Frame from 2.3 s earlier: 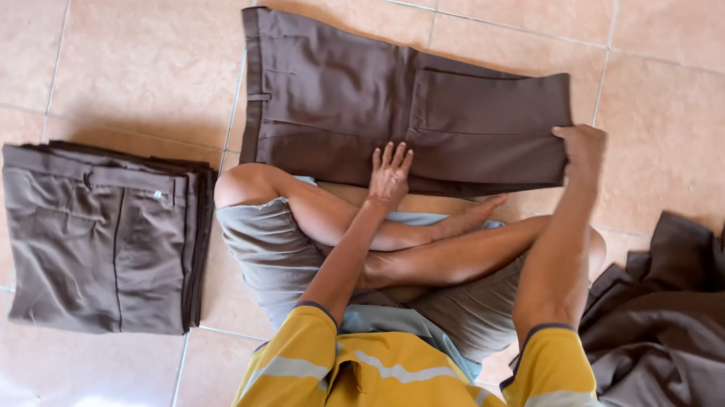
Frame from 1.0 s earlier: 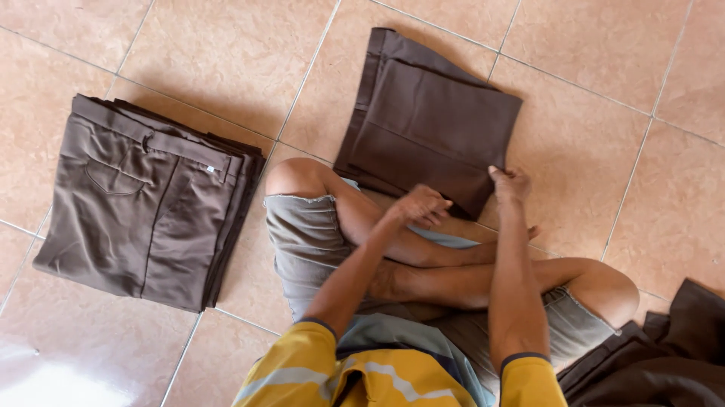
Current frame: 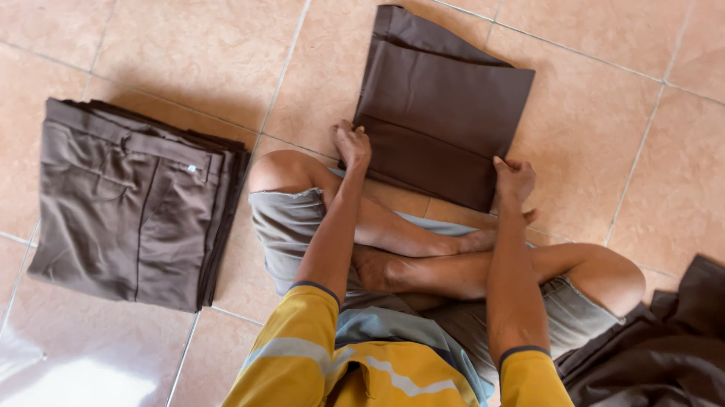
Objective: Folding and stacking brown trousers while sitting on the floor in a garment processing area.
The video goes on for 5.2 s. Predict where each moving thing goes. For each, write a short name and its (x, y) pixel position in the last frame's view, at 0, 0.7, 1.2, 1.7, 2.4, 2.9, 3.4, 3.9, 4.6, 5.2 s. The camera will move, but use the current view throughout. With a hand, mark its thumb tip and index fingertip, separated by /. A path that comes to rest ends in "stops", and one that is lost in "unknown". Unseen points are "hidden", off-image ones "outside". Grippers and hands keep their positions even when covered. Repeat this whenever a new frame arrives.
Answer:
brown trousers: (442, 111) (434, 115) (436, 62) (428, 109) (434, 103) (441, 112) (458, 125) (460, 121) stops
left hand: (358, 124)/(350, 125) (375, 123)/(363, 113) (445, 101)/(448, 92) (449, 195)/(457, 172) (354, 138)/(349, 133) (367, 154)/(358, 149) (400, 177)/(389, 178) (361, 104)/(356, 113) (350, 105)/(353, 107) (383, 150)/(373, 146)
right hand: (497, 156)/(516, 158) (465, 144)/(489, 130) (468, 45)/(435, 43) (498, 153)/(489, 160) (487, 163)/(495, 168) (501, 172)/(516, 167) (488, 169)/(509, 151) (417, 221)/(427, 212) (425, 227)/(429, 223) (423, 221)/(427, 218)

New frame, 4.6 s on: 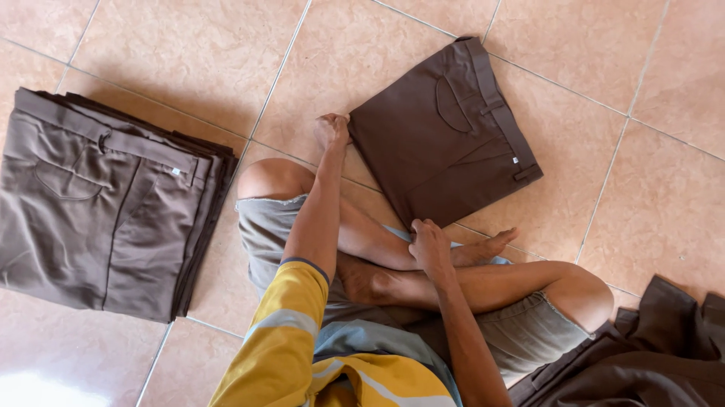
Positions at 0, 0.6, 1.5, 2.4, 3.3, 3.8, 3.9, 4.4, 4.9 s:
brown trousers: (442, 133) (446, 136) (426, 129) (423, 137) (433, 136) (431, 135) (430, 134) (426, 136) (421, 140)
left hand: (343, 118)/(346, 120) (373, 162)/(364, 158) (397, 152)/(390, 132) (406, 169)/(386, 128) (400, 129)/(379, 90) (401, 106)/(381, 65) (396, 111)/(377, 68) (358, 155)/(346, 135) (350, 147)/(333, 136)
right hand: (412, 239)/(415, 235) (410, 233)/(414, 230) (480, 202)/(486, 205) (471, 187)/(491, 184) (447, 173)/(475, 157) (443, 170)/(472, 155) (444, 168)/(472, 153) (466, 181)/(492, 183) (468, 181)/(482, 188)

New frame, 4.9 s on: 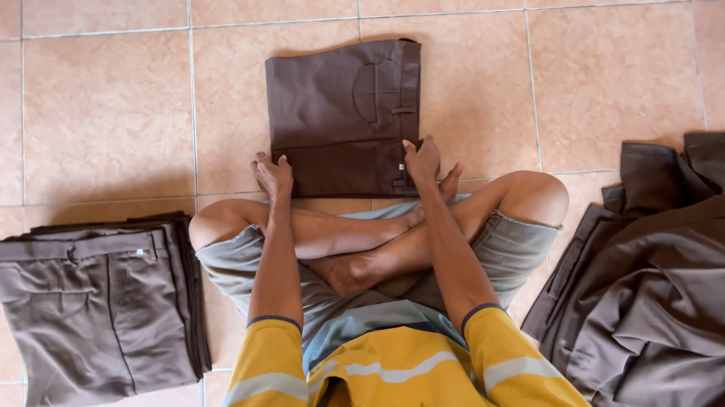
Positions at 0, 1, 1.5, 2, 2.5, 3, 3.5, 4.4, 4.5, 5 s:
brown trousers: (344, 122) (356, 116) (354, 114) (354, 114) (355, 113) (353, 115) (291, 127) (22, 392) (55, 369) (83, 363)
left hand: (283, 157)/(264, 154) (317, 141)/(274, 131) (311, 136)/(266, 137) (311, 137)/(266, 138) (305, 137)/(275, 142) (301, 140)/(289, 138) (227, 160)/(219, 158) outside outside outside
right hand: (404, 141)/(422, 142) (404, 127)/(442, 116) (404, 124)/(436, 131) (405, 124)/(436, 130) (406, 123)/(436, 129) (404, 124)/(423, 118) (350, 92)/(353, 81) (15, 300)/(10, 281) (56, 291)/(51, 264) (117, 281)/(107, 268)

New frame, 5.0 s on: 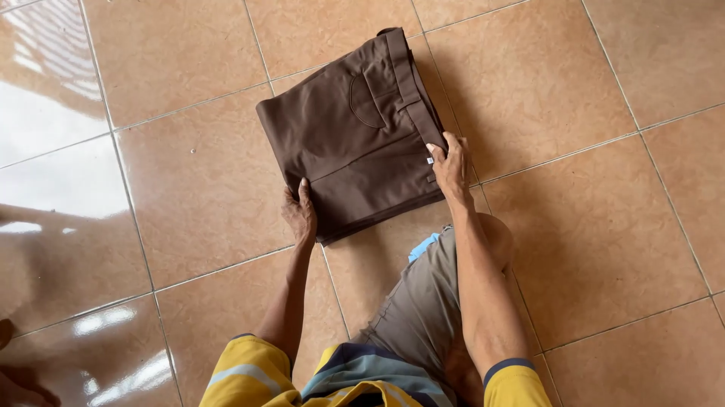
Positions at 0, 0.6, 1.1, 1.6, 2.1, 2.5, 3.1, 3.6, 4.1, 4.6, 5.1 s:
brown trousers: (353, 138) (384, 128) stops
brown trousers: outside outside outside outside outside outside outside outside outside (583, 317) (583, 292)
left hand: (305, 179)/(304, 191) (365, 163)/(317, 149) (589, 237)/(582, 179) outside outside outside outside outside outside (573, 288)/(559, 263) (579, 292)/(551, 265)
right hand: (432, 146)/(443, 134) (475, 132)/(509, 119) (673, 302)/outside outside outside outside outside outside outside (589, 367)/(643, 387) (603, 320)/(624, 347)

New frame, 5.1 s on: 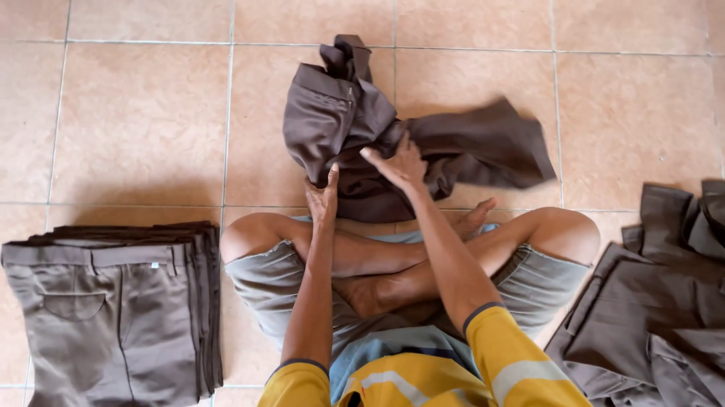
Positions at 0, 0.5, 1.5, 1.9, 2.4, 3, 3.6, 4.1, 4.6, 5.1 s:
brown trousers: (368, 141) (369, 121) (351, 153) (351, 168) (352, 176) (360, 163) (351, 159) (352, 165) (344, 153) (372, 162)
left hand: (336, 165)/(318, 173) (362, 142)/(345, 129) (350, 172)/(333, 146) (328, 176)/(327, 175) (321, 203)/(323, 201) (366, 194)/(358, 182) (406, 179)/(406, 146) (261, 159)/(261, 165) (280, 119)/(271, 122) (370, 145)/(356, 144)
right hand: (370, 150)/(408, 134) (374, 174)/(381, 162) (360, 209)/(376, 214) (407, 165)/(427, 148) (393, 178)/(388, 173) (393, 169)/(398, 159) (409, 180)/(408, 165) (420, 181)/(431, 167) (401, 171)/(415, 165) (468, 153)/(470, 144)

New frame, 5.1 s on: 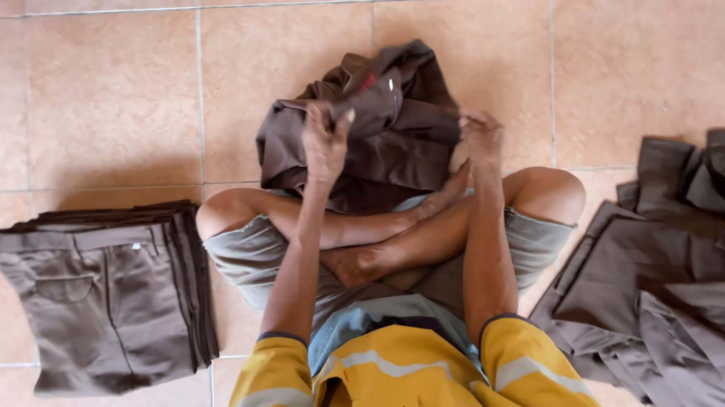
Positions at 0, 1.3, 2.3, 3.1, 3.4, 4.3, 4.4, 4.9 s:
brown trousers: (362, 130) (341, 124) (332, 111) (359, 109) (375, 90) (387, 78) (387, 81) (379, 65)
left hand: (351, 112)/(336, 112) (368, 117)/(352, 113) (270, 86)/(254, 79) (196, 120)/(191, 129) (200, 124)/(193, 133) (194, 138)/(190, 150) (199, 136)/(195, 148) (197, 140)/(191, 152)
right hand: (461, 114)/(463, 104) (414, 114)/(421, 107) (344, 145)/(364, 124) (422, 125)/(431, 110) (441, 103)/(457, 95) (455, 124)/(450, 121) (464, 64)/(455, 67) (432, 83)/(429, 76)

